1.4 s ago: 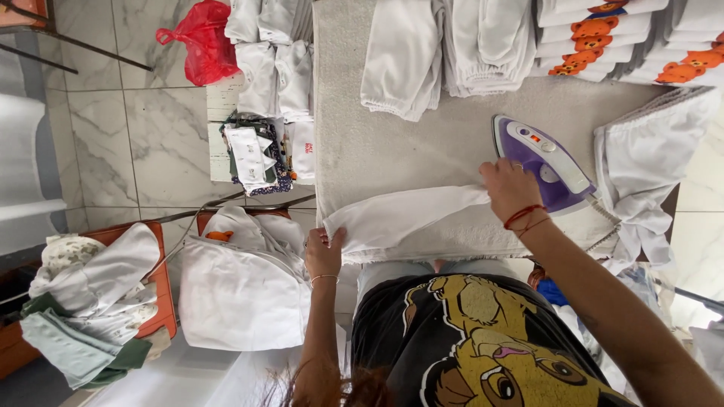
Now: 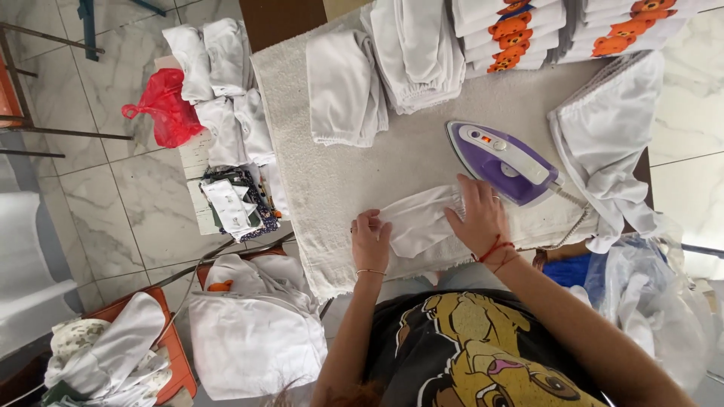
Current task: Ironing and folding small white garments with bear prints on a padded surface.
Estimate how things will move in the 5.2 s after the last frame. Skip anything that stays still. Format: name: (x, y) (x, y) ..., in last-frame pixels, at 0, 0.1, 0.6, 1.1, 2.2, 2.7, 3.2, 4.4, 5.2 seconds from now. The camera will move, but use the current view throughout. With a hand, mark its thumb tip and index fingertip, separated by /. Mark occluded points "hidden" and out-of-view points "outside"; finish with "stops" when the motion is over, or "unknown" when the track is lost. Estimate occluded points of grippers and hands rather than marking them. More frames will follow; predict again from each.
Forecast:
white baby pants: (421, 220) (416, 220) (418, 214) (403, 211) (347, 94) stops
white baby pants: (605, 136) (605, 136) (605, 136) (605, 136) (632, 119) outside (606, 268) (475, 266) (484, 273)
left hand: (389, 228)/(378, 215) (387, 222)/(380, 215) (384, 207)/(377, 207) (391, 212)/(378, 209) (515, 154)/(532, 142) outside (488, 253)/(478, 240) (486, 279)/(471, 247) (500, 323)/(452, 249)
right hand: (446, 210)/(457, 175) (438, 212)/(436, 204) (418, 237)/(426, 229) (417, 225)/(415, 200) (604, 168)/(616, 158) outside outside (512, 300)/(529, 256) (543, 348)/(540, 278)

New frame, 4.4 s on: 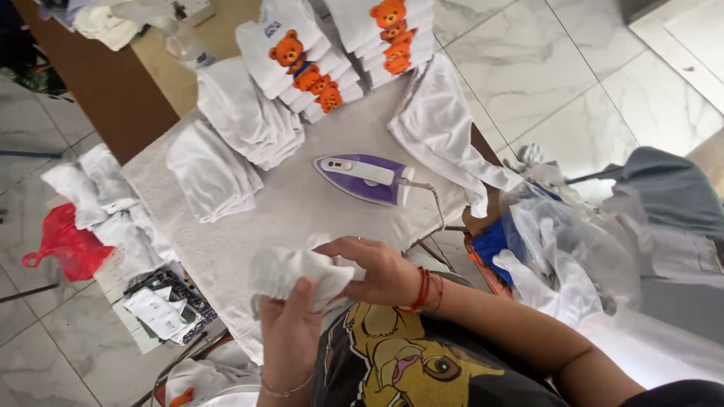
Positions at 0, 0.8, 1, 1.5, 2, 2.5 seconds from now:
white baby pants: (300, 277) (295, 280) (299, 283) (259, 262) (267, 260) (280, 260)
left hand: (303, 283)/(298, 262) (298, 315)/(272, 271) (304, 324)/(268, 273) (138, 288)/(157, 269) (229, 295)/(226, 301) (244, 294)/(235, 295)
right hand: (327, 292)/(318, 252) (353, 320)/(333, 265) (341, 270)/(339, 260) (368, 236)/(372, 236) (366, 241)/(370, 246) (339, 198)/(337, 167)

